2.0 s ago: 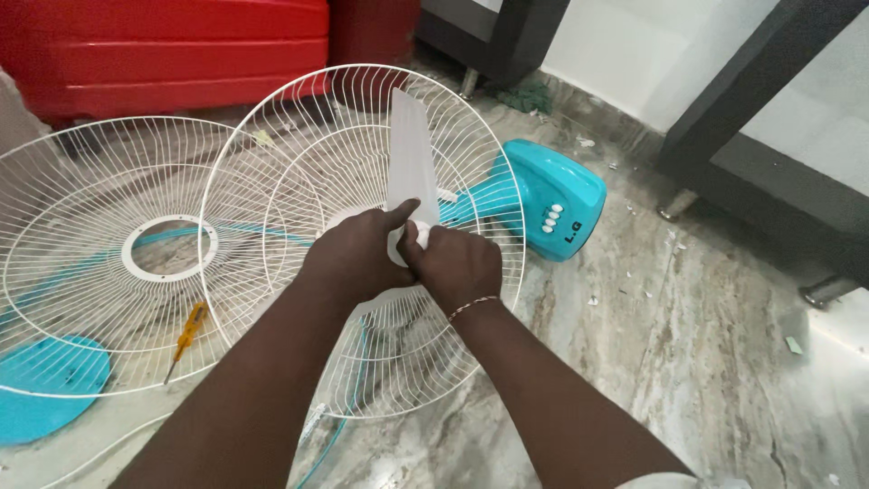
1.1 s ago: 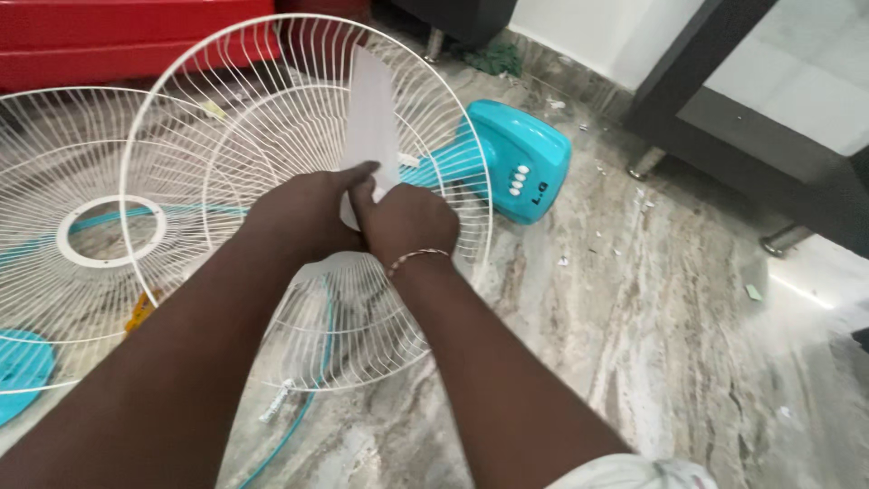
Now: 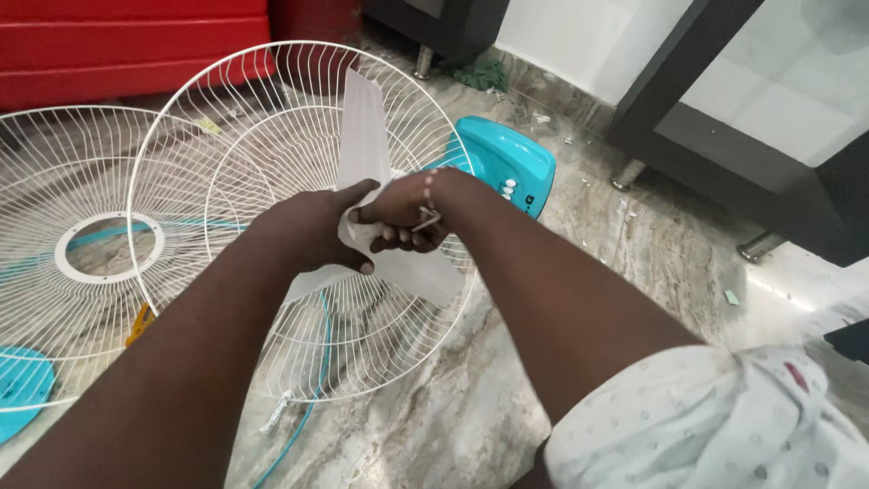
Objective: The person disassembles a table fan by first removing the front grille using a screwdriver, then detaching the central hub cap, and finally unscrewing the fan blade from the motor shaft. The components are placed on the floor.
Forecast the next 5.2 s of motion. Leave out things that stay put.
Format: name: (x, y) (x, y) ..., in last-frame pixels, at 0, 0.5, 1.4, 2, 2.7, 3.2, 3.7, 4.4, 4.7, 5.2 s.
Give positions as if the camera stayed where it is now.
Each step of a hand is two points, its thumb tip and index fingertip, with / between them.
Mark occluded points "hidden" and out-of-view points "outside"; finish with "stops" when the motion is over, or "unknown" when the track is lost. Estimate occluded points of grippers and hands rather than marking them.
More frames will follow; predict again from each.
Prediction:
white round blade cap nut: (363, 228) (364, 230) (366, 223) (365, 215) (373, 212) (358, 218) (367, 219) stops
left hand: (365, 281)/(374, 182) (370, 281)/(386, 196) (361, 283)/(379, 190) (363, 271)/(376, 179) (362, 274)/(373, 181) (364, 277)/(374, 180) (364, 270)/(373, 180) (365, 278)/(365, 182) stops
right hand: (346, 218)/(375, 245) (358, 245)/(386, 248) (357, 218)/(389, 230) (356, 222)/(394, 216) (364, 201)/(384, 247) (361, 232)/(378, 217) (363, 238)/(378, 208) (374, 234)/(396, 214) (365, 247)/(393, 230) (365, 245)/(393, 235)

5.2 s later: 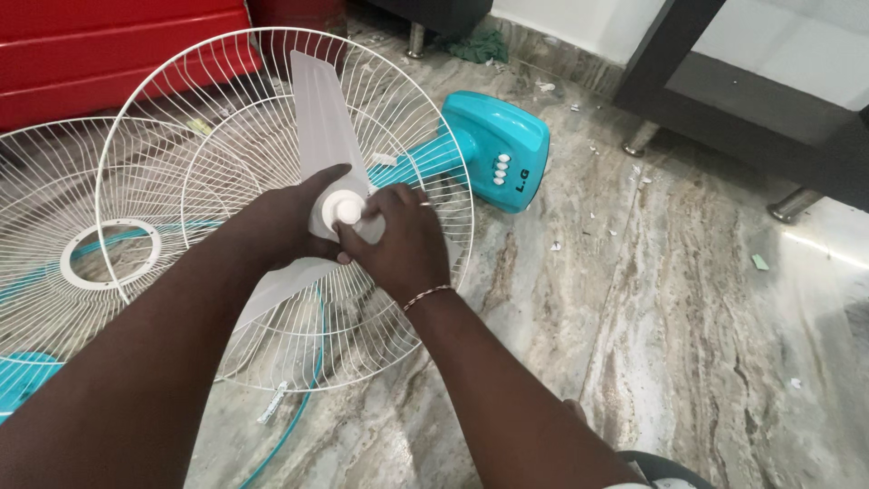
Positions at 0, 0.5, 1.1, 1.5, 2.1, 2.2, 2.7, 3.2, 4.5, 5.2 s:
white round blade cap nut: (344, 209) (364, 274) (385, 337) (380, 332) (293, 362) (246, 360) (163, 405) (96, 413) (96, 413) hidden
translucent three-wing fan blade: (345, 211) (342, 212) (336, 201) (331, 200) (331, 200) (331, 200) (331, 200) (331, 200) (331, 200) (338, 193)
left hand: (351, 266)/(341, 169) (346, 267)/(340, 168) (354, 252)/(319, 152) (301, 332)/(303, 270) (298, 345)/(290, 346) (250, 348)/(247, 353) (162, 395)/(153, 413) (103, 366)/(80, 378) (104, 245)/(57, 151) (315, 220)/(333, 157)
right hand: (341, 231)/(370, 219) (338, 235)/(358, 226) (370, 289)/(379, 284) (384, 349)/(374, 319) (316, 327)/(331, 334) (319, 325)/(332, 335) (346, 330)/(358, 339) (345, 327)/(356, 332) (383, 381)/(381, 347) (340, 229)/(340, 152)

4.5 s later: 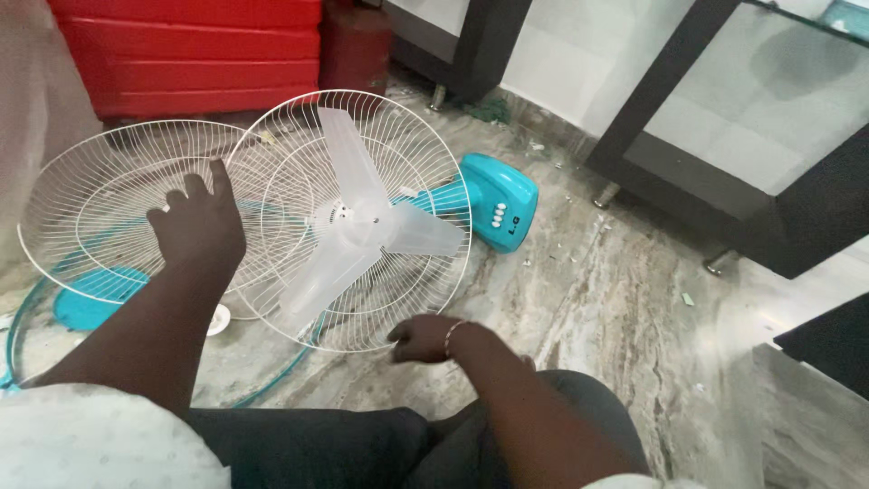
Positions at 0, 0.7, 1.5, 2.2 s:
translucent three-wing fan blade: (369, 221) (381, 214) (381, 211) (359, 199)
left hand: (222, 225)/(209, 160) (362, 230)/(381, 188) (364, 240)/(384, 188) (369, 222)/(333, 178)
right hand: (392, 360)/(391, 338) (377, 240)/(386, 186) (362, 245)/(396, 197) (359, 228)/(381, 185)

